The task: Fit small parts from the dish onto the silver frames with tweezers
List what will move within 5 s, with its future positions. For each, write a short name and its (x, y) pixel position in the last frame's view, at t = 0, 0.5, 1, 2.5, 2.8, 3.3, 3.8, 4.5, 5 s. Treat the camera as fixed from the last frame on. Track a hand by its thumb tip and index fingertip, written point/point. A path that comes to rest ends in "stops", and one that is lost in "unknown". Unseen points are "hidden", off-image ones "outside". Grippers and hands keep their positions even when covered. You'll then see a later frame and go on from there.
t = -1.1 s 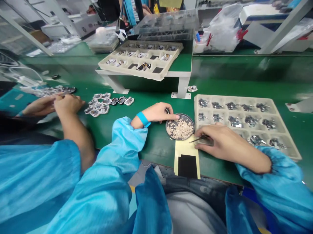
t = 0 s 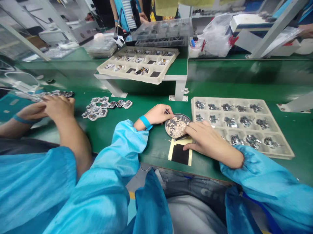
black tweezers: (183, 136) (209, 124) (195, 135) (207, 121) (213, 122) (209, 121) (216, 117) (243, 101) (218, 115)
silver frame with dark rim: (167, 112) (169, 109) (178, 118) (182, 123) (183, 121) (184, 119) (183, 118) (181, 115) (180, 118)
left hand: (176, 117)/(172, 117) (173, 109)/(176, 105) (183, 116)/(185, 113) (186, 122)/(189, 118) (186, 119)/(189, 115) (187, 117)/(191, 111) (187, 115)/(188, 110) (184, 116)/(182, 108) (187, 115)/(182, 113)
right hand: (184, 147)/(188, 137) (203, 127)/(198, 128) (188, 140)/(187, 137) (199, 123)/(199, 121) (200, 124)/(201, 121) (200, 123)/(199, 122) (205, 118)/(206, 116) (227, 105)/(222, 108) (212, 122)/(217, 116)

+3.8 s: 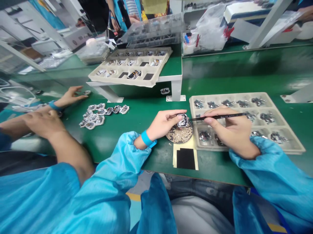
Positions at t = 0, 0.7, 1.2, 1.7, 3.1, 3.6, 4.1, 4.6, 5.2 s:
black tweezers: (217, 117) (244, 98) (219, 113) (217, 117) hidden hidden hidden (210, 118) (199, 111)
silver frame with dark rim: (182, 120) (179, 117) (179, 120) (180, 119) (163, 106) (168, 109) (167, 105) (167, 107) (170, 110)
small shiny metal component: hidden hidden hidden (204, 118) hidden hidden hidden hidden (187, 108)
left hand: (186, 117)/(187, 111) (182, 118)/(180, 109) (185, 117)/(180, 115) (186, 119)/(185, 113) (169, 100)/(167, 100) (172, 107)/(170, 104) (170, 103)/(170, 99) (170, 99)/(168, 103) (175, 107)/(175, 105)
right hand: (205, 120)/(205, 118) (227, 103)/(222, 107) (213, 120)/(218, 114) (209, 119)/(214, 116) unknown

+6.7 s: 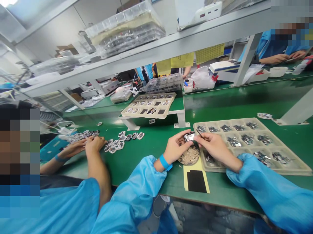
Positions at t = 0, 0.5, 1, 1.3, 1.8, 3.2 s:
black tweezers: (202, 135) (204, 136) (202, 135) (202, 137) (201, 139) (200, 145)
silver frame with dark rim: (190, 137) (189, 137) (190, 138) (190, 138) (190, 138) (189, 144)
left hand: (194, 142)/(190, 130) (193, 143)/(191, 131) (193, 142)/(191, 132) (194, 143)/(192, 134) (192, 140)/(192, 134) (191, 147)/(194, 140)
right hand: (194, 137)/(199, 144) (193, 137)/(195, 133) (193, 138)/(195, 134) (193, 139)/(193, 140) (193, 139)/(195, 140) (197, 147)/(192, 144)

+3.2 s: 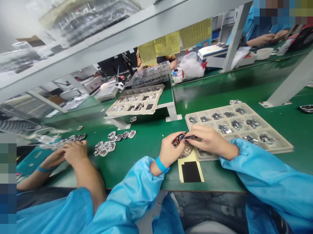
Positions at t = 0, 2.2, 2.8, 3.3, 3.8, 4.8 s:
black tweezers: (192, 138) (189, 140) (189, 141) (198, 131) (191, 148) (201, 134)
left hand: (183, 140)/(186, 134) (156, 116)/(155, 116) (152, 116)/(148, 115) unknown
right hand: (188, 140)/(184, 138) (188, 142)/(185, 142) (187, 142)/(185, 142) (193, 132)/(200, 138) (187, 153)/(187, 152) (194, 139)/(194, 138)

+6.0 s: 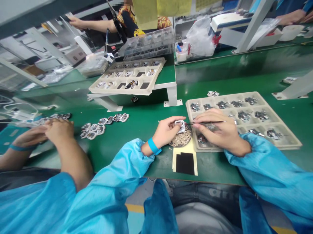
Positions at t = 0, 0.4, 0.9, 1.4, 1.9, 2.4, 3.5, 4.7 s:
black tweezers: (206, 123) (207, 121) (223, 111) (206, 133) (207, 122) (204, 123) (201, 119) (186, 94)
silver frame with white insert: (180, 126) (181, 125) (179, 123) (177, 122) (180, 126) (182, 123) (186, 123) (171, 112)
small shiny metal component: hidden hidden hidden hidden (193, 127) (187, 127) (187, 124) (172, 112)
left hand: (183, 123)/(185, 119) (182, 121)/(185, 116) (180, 123)/(183, 115) (183, 123)/(181, 116) (187, 126)/(183, 121) (177, 114)/(183, 116) (189, 129)/(187, 115) (175, 116)/(174, 107)
right hand: (196, 127)/(194, 124) (196, 126)/(195, 123) (211, 117)/(206, 121) (206, 142)/(207, 139) (197, 128)/(201, 127) (191, 128)/(193, 132) (190, 122)/(197, 133) (176, 102)/(178, 95)

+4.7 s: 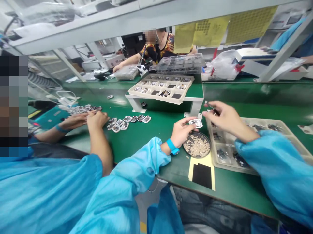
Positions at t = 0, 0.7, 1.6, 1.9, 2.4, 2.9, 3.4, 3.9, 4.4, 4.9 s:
black tweezers: (212, 109) (224, 133) (221, 134) (223, 132) (221, 133) (220, 136) (213, 136) (212, 137) (212, 137) (219, 134)
silver frame with white insert: (196, 123) (208, 135) (208, 135) (209, 135) (206, 135) (204, 133) (201, 135) (201, 134) (197, 130) (202, 133)
small shiny metal component: (197, 123) (209, 136) (209, 135) (210, 135) (207, 136) hidden hidden hidden (198, 130) (203, 134)
left hand: (200, 126)/(198, 119) (212, 139)/(212, 130) (211, 138)/(209, 131) (212, 138)/(211, 132) (210, 137)/(208, 133) (203, 136)/(207, 131) (202, 136)/(206, 131) (202, 137)/(205, 131) (196, 129)/(200, 126) (201, 133)/(203, 129)
right hand: (202, 114)/(204, 109) (212, 138)/(210, 134) (210, 137)/(209, 135) (209, 138)/(212, 138) (208, 137)/(209, 136) (212, 136)/(210, 135) (211, 138)/(206, 134) (210, 137)/(205, 134) (208, 137)/(206, 134) (214, 134)/(211, 131)

